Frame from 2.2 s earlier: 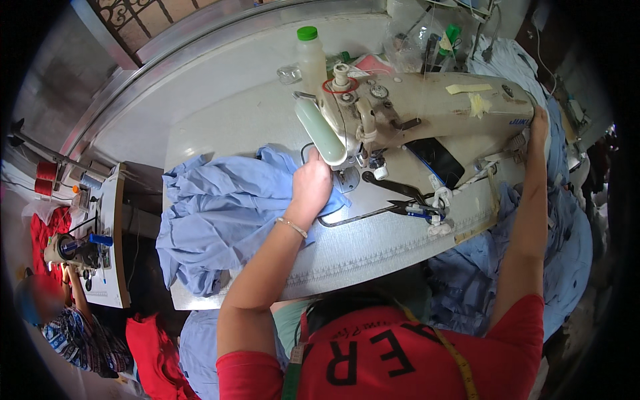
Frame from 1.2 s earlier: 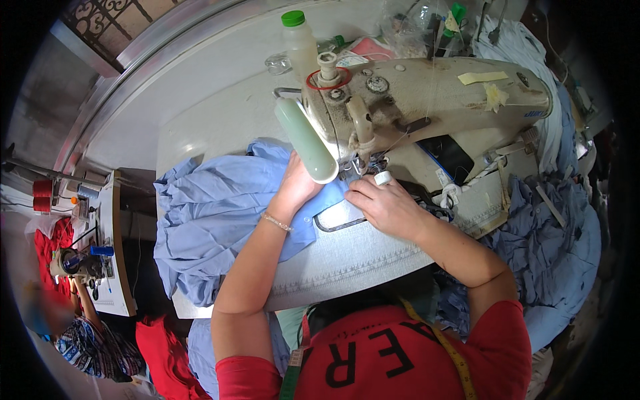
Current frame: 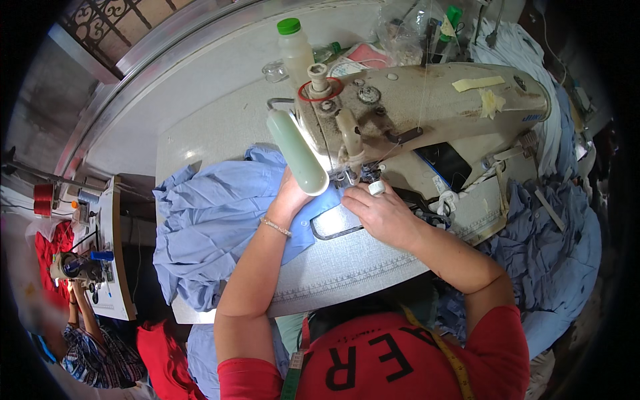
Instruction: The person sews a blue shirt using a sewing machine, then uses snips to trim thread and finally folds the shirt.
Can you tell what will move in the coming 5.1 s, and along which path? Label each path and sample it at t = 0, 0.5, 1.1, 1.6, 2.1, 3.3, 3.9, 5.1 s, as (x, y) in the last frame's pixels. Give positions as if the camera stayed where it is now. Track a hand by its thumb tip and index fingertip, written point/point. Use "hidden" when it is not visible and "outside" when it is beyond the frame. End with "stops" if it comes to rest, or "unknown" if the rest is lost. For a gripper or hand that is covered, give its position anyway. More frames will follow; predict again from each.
left hand: (323, 169)/(321, 160) (342, 212)/(338, 189) (348, 225)/(344, 195) (346, 227)/(341, 196) (348, 228)/(342, 198) (346, 227)/(341, 197) (329, 216)/(338, 201) (322, 211)/(335, 195)
right hand: (359, 211)/(346, 202) (360, 212)/(348, 201) (539, 63)/(541, 57) (547, 88)/(540, 86) (546, 87)/(540, 86) (544, 115)/(537, 105) (363, 213)/(350, 204) (361, 211)/(347, 203)

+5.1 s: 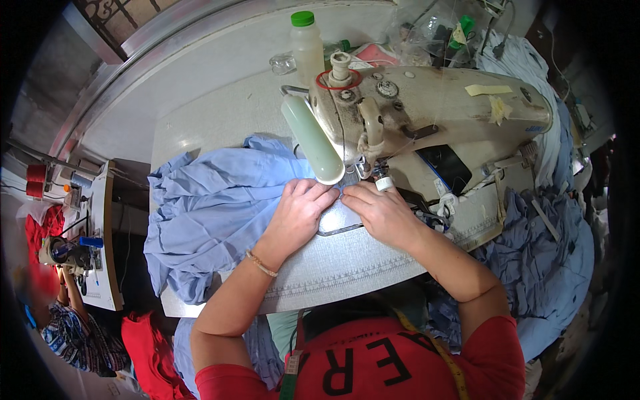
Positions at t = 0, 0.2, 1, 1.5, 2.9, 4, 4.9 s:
light blue shirt: (224, 209) (223, 209) (222, 207) (222, 206) (211, 213) (205, 230) (207, 231)
black and blue thread snips: hidden hidden hidden hidden (417, 209) (322, 202) (323, 218)
left hand: (320, 207)/(335, 192) (322, 208)/(336, 194) (319, 200)/(332, 187) (321, 196)/(330, 185) (296, 146)/(291, 141) (300, 213)/(299, 205) (304, 196)/(308, 200)
right hand: (361, 209)/(347, 200) (360, 210)/(347, 200) (359, 208)/(346, 198) (359, 208)/(345, 198) (414, 226)/(404, 215) (308, 216)/(307, 191) (325, 228)/(328, 212)

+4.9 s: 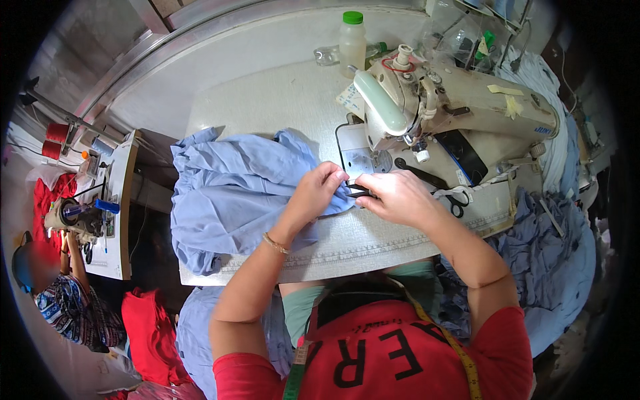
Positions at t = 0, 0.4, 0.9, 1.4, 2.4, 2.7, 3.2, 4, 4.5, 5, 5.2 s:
light blue shirt: (242, 198) (243, 197) (244, 196) (243, 197) (241, 197) (250, 198) (256, 199) stops
black and blue thread snips: (360, 191) (365, 187) (361, 189) (373, 196) (326, 208) (361, 191) (401, 193) (444, 208) stops
left hand: (341, 173)/(343, 178) (353, 173)/(354, 181) (352, 172)/(353, 181) (319, 191)/(325, 190) (305, 214)/(312, 218) (329, 263)/(327, 256) (347, 273)/(356, 267) (348, 181)/(342, 179) (368, 198)/(368, 201) (352, 192)/(353, 194) (354, 193)/(356, 194)
right hand: (361, 201)/(364, 187) (363, 199)/(369, 187) (358, 199)/(361, 188) (362, 210)/(363, 199) (331, 214)/(338, 207) (360, 199)/(368, 189) (402, 201)/(395, 183) (348, 203)/(344, 200) (376, 197)/(371, 198) (366, 202)/(366, 197) (362, 202)/(361, 194)

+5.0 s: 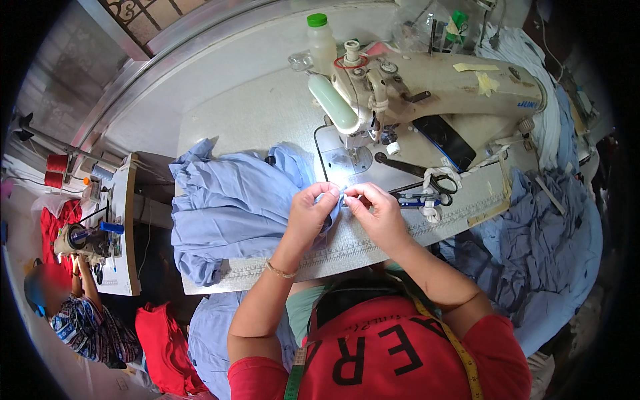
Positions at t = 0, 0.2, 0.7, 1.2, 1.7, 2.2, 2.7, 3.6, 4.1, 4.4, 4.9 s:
light blue shirt: (242, 206) (243, 206) (245, 206) (261, 213) (259, 213) (258, 214) (257, 214) stops
left hand: (335, 192)/(338, 194) (337, 193)/(339, 194) (333, 210)/(323, 193) (275, 217)/(282, 199) (351, 204)/(347, 189) (351, 205)/(343, 199) (348, 205)/(343, 203) (348, 210)/(344, 208) stops
right hand: (348, 201)/(349, 195) (345, 201)/(345, 193) (346, 200)/(338, 197) (363, 187)/(359, 185) (356, 199)/(350, 198) (355, 204)/(349, 201) (354, 206)/(349, 203) (355, 208)/(354, 212) (354, 202)/(352, 211) (354, 208)/(353, 211) (354, 210)/(353, 213)

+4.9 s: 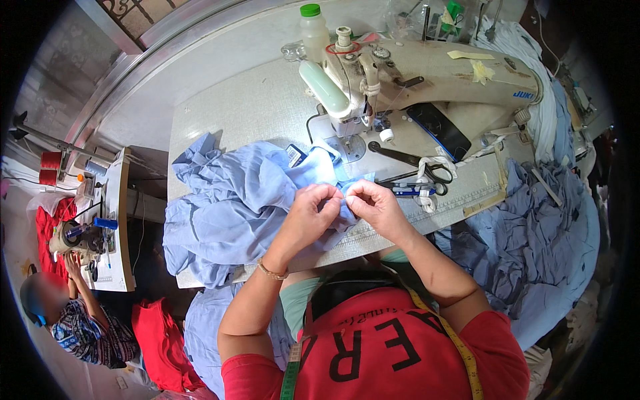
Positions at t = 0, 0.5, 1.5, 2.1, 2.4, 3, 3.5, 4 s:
light blue shirt: (246, 208) (247, 208) (242, 206) (242, 207) (250, 194) (254, 201) stops
left hand: (340, 202)/(338, 200) (340, 205)/(336, 202) (322, 193)/(319, 192) (322, 196)/(319, 193) (197, 147)/(195, 145) (347, 167)/(343, 165) stops
right hand: (347, 200)/(346, 202) (348, 200)/(347, 204) (330, 200)/(335, 190) (329, 201)/(327, 193) (227, 199)/(222, 176) (369, 184)/(362, 176) (392, 133)/(391, 120) (370, 180)/(357, 175)

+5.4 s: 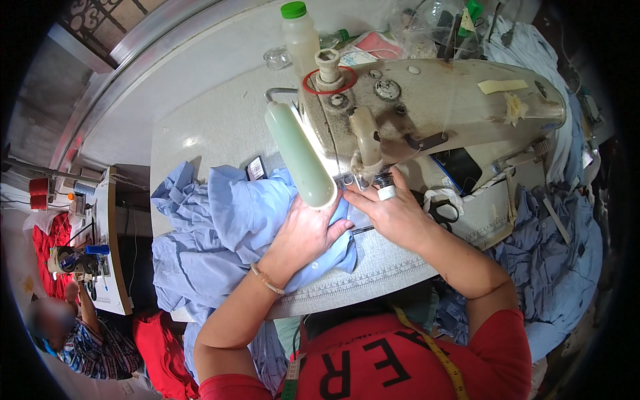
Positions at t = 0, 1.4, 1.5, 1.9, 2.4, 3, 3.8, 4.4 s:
left hand: (348, 226)/(337, 192) (348, 221)/(342, 192) (349, 221)/(343, 192) (348, 219)/(343, 191) (349, 225)/(346, 195) (348, 221)/(344, 193) (347, 218)/(343, 192) (326, 182)/(323, 168)
right hand: (364, 207)/(349, 194) (499, 177)/(509, 154) (500, 177)/(508, 154) (502, 179)/(504, 158) (500, 182)/(499, 161) (499, 180)/(509, 153) (499, 181)/(498, 161) (556, 114)/(544, 102)

